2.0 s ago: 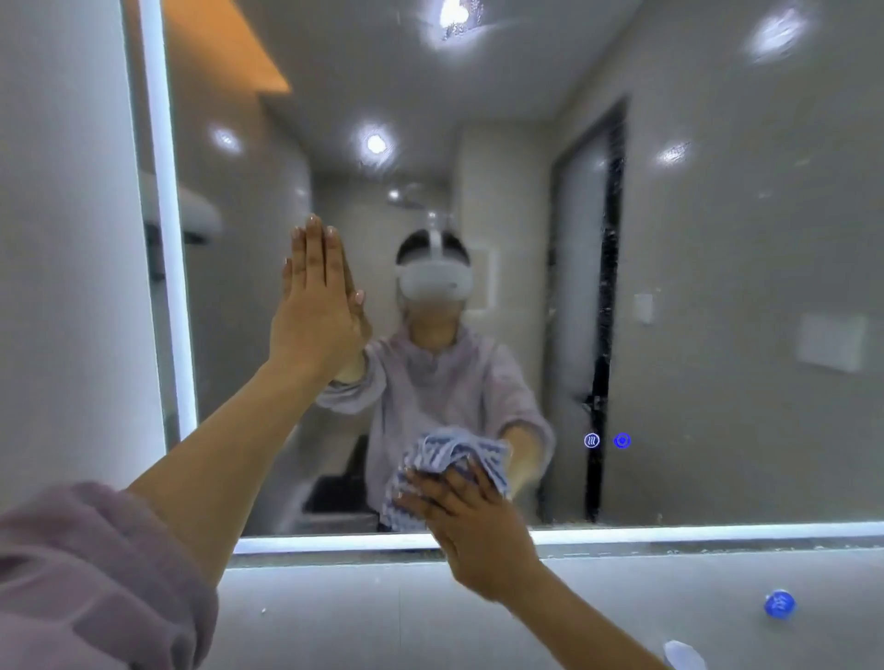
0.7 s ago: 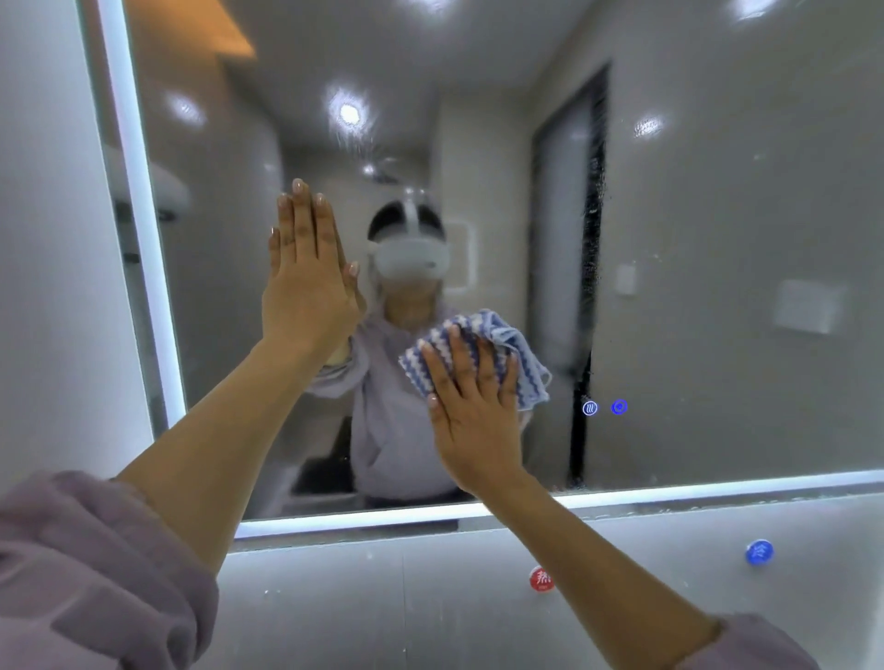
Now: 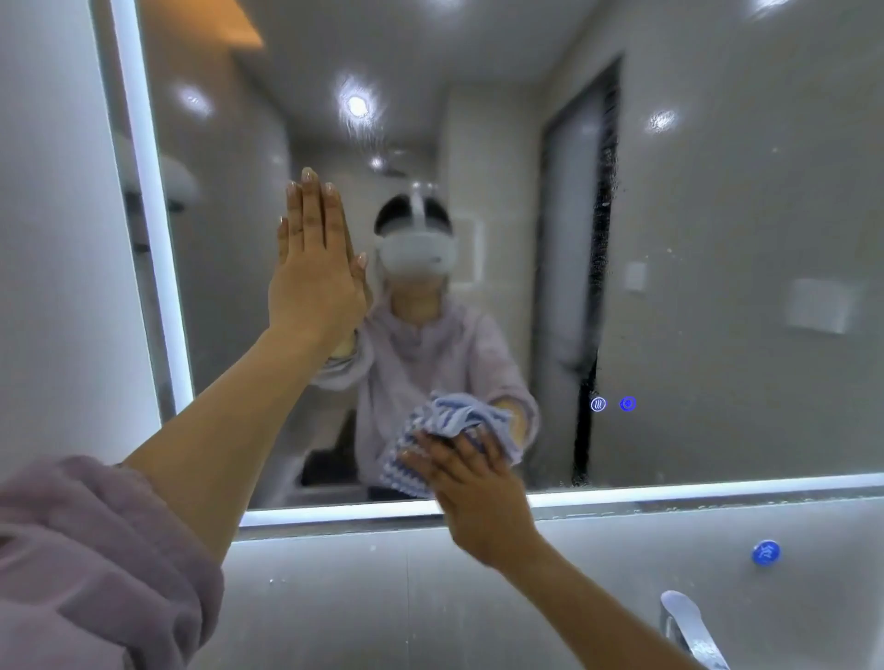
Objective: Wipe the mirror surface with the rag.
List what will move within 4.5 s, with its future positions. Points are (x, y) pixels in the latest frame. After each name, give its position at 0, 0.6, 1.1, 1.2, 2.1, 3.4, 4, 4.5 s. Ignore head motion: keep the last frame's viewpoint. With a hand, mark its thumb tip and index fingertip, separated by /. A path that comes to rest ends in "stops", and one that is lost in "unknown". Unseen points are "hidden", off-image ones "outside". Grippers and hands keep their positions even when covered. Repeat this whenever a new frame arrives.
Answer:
blue and white striped rag: (453, 439) (509, 470) (542, 413) (518, 450) (526, 454) (722, 441) (671, 466) (704, 371)
left hand: (357, 250)/(320, 186) (356, 253)/(321, 190) (357, 252)/(320, 189) (357, 249)/(320, 189) (357, 246)/(322, 185) (422, 276)/(373, 215) (513, 362)/(453, 307) (517, 363)/(456, 305)
right hand: (439, 487)/(408, 448) (490, 515)/(467, 478) (503, 459)/(496, 403) (484, 502)/(464, 455) (490, 490)/(489, 436) (707, 437)/(720, 410) (645, 492)/(634, 455) (675, 393)/(671, 344)

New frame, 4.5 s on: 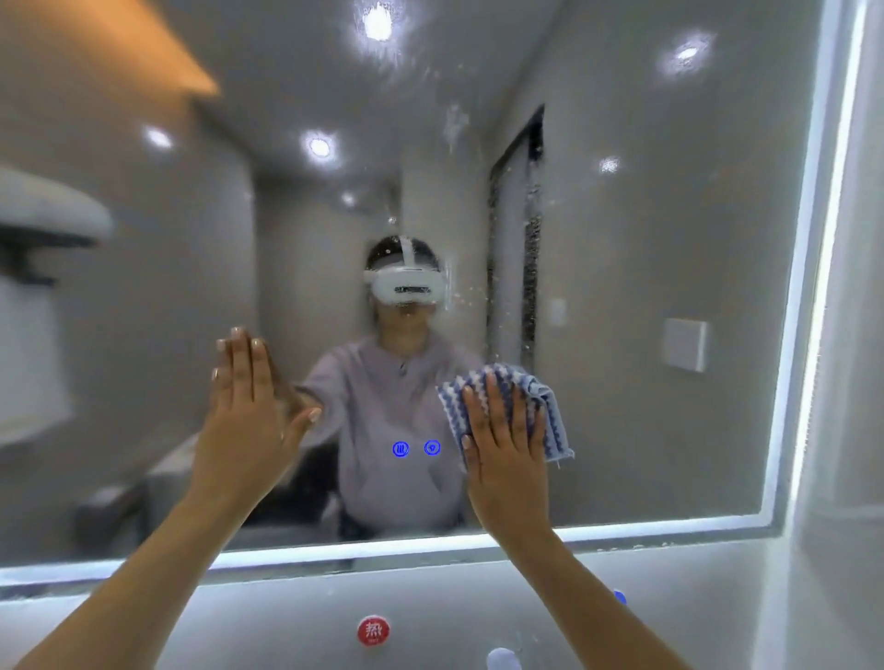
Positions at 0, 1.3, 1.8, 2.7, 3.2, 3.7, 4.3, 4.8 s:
blue and white striped rag: (506, 414) (374, 375) (454, 369) (371, 347) (434, 263) (348, 326) (361, 273) (435, 166)
right hand: (479, 437)/(474, 387) (353, 407)/(327, 358) (420, 384)/(435, 328) (344, 380)/(321, 334) (400, 280)/(397, 232) (313, 366)/(290, 327) (318, 306)/(309, 256) (393, 193)/(388, 143)

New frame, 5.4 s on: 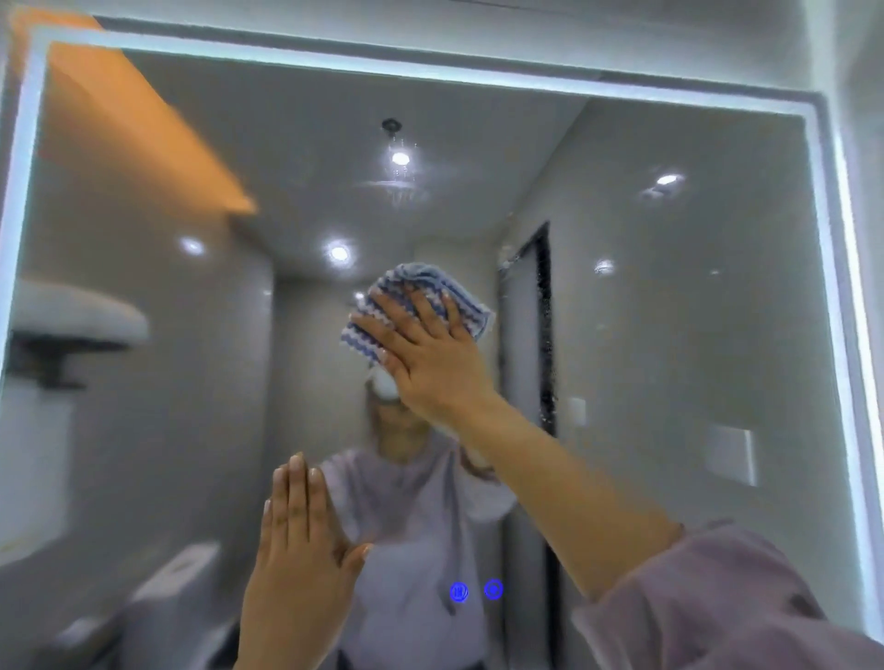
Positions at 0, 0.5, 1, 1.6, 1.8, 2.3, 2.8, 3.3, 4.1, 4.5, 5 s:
blue and white striped rag: (416, 312) (504, 290) (484, 346) (519, 277) (472, 292) (431, 262) (415, 213) (490, 201) (534, 193) (474, 335) (560, 325)
left hand: (367, 525)/(313, 462) (367, 521)/(315, 465) (422, 408)/(345, 349) (421, 417)/(349, 350) (424, 416)/(348, 348) (422, 419)/(351, 356) (421, 418)/(349, 357) (421, 419)/(350, 357) stops
right hand: (386, 351)/(369, 320) (454, 319)/(457, 267) (446, 385)/(431, 339) (471, 294)/(479, 246) (439, 328)/(425, 287) (390, 292)/(380, 242) (379, 238)/(366, 195) (442, 210)/(447, 167) (495, 198)/(496, 160) (456, 376)/(428, 346) (524, 356)/(513, 307)

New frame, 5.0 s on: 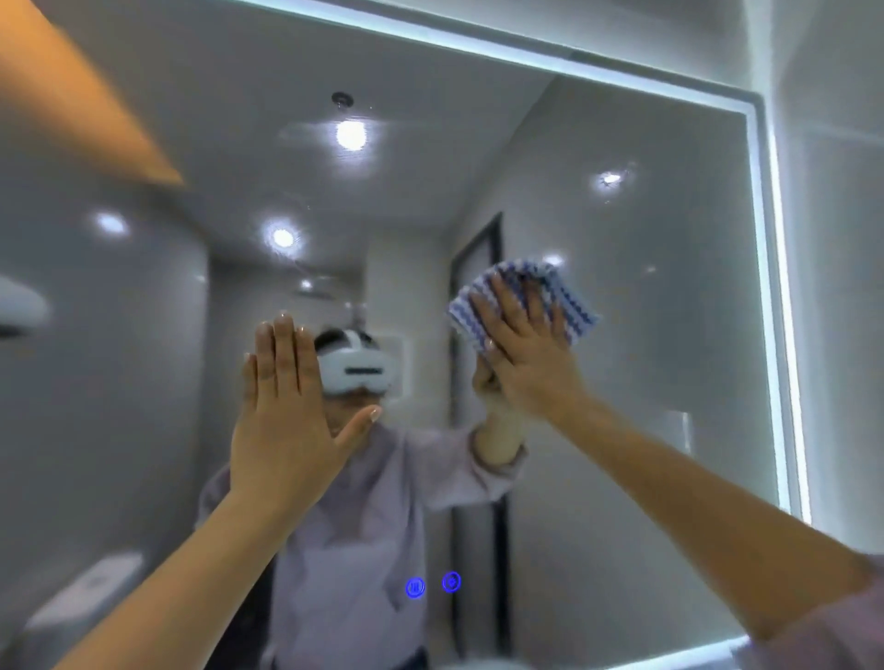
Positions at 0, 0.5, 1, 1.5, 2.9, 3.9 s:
blue and white striped rag: (522, 307) (516, 364) (509, 432) (528, 394) (584, 571) (561, 483)
left hand: (374, 405)/(294, 331) (375, 407)/(294, 330) (372, 406)/(294, 331) (375, 403)/(293, 329) (500, 431)/(411, 400) (461, 459)/(418, 386)
right hand: (485, 339)/(474, 287) (485, 388)/(472, 340) (477, 473)/(464, 415) (498, 407)/(498, 355) (575, 598)/(543, 585) (548, 528)/(521, 486)

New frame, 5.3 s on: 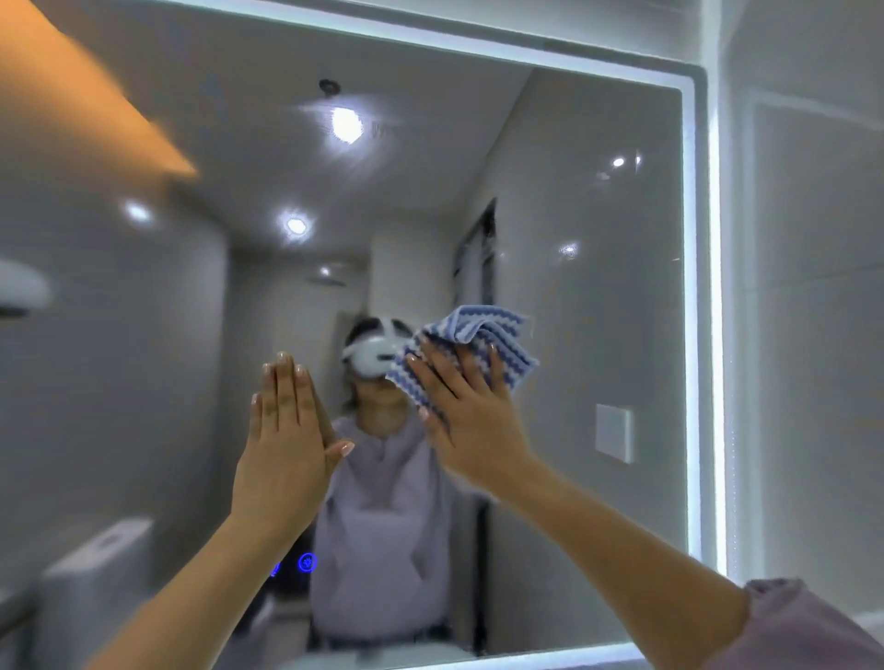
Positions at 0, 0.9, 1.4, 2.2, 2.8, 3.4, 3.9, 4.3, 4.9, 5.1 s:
blue and white striped rag: (463, 356) (435, 370) (557, 239) (605, 298) (497, 492) (487, 553) (555, 496) (436, 584) (611, 619) (524, 613)
left hand: (340, 463)/(289, 382) (342, 453)/(289, 375) (343, 456)/(293, 374) (344, 438)/(291, 376) (333, 451)/(291, 377) (344, 443)/(291, 372) stops
right hand: (428, 401)/(416, 351) (402, 406)/(388, 362) (526, 239)/(533, 201) (577, 299)/(597, 263) (476, 539)/(445, 494) (449, 603)/(428, 551) (525, 503)/(536, 455) (378, 637)/(383, 561) (583, 635)/(617, 594) (500, 624)/(519, 567)

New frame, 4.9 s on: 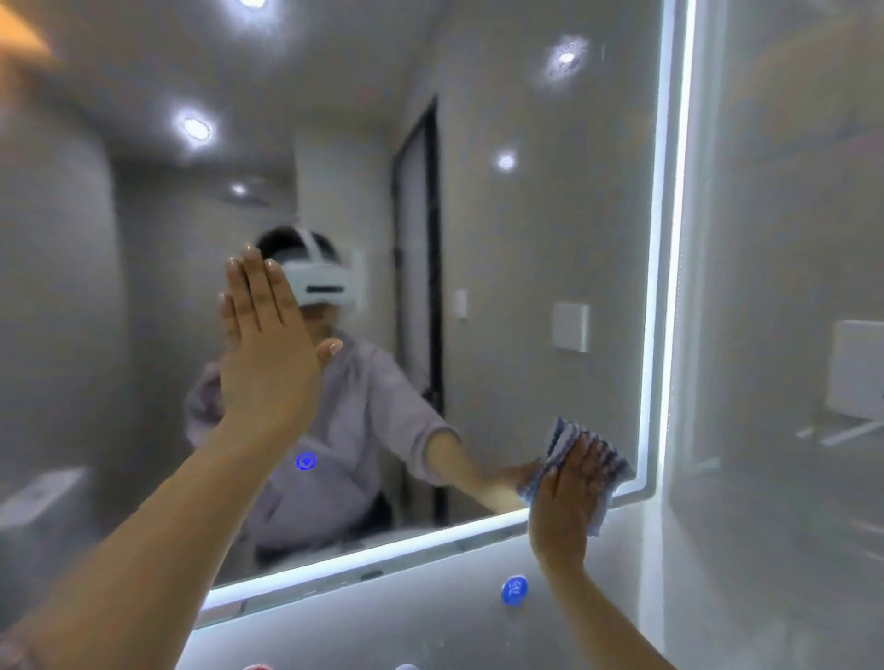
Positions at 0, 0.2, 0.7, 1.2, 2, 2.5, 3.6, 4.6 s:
blue and white striped rag: (580, 474) (513, 477) (545, 455) (622, 439) (627, 383) (637, 313) (653, 251) (602, 213)
left hand: (333, 338)/(264, 263) (333, 339)/(266, 264) (324, 345)/(261, 270) (322, 340)/(258, 266) (441, 342)/(389, 270) (468, 355)/(413, 290) (477, 345)/(413, 292) (464, 355)/(412, 297)
right hand: (557, 490)/(583, 455) (491, 490)/(506, 442) (522, 475)/(527, 428) (601, 434)/(620, 402) (599, 381)/(599, 353) (616, 310)/(630, 271) (620, 245)/(639, 212) (560, 213)/(577, 172)

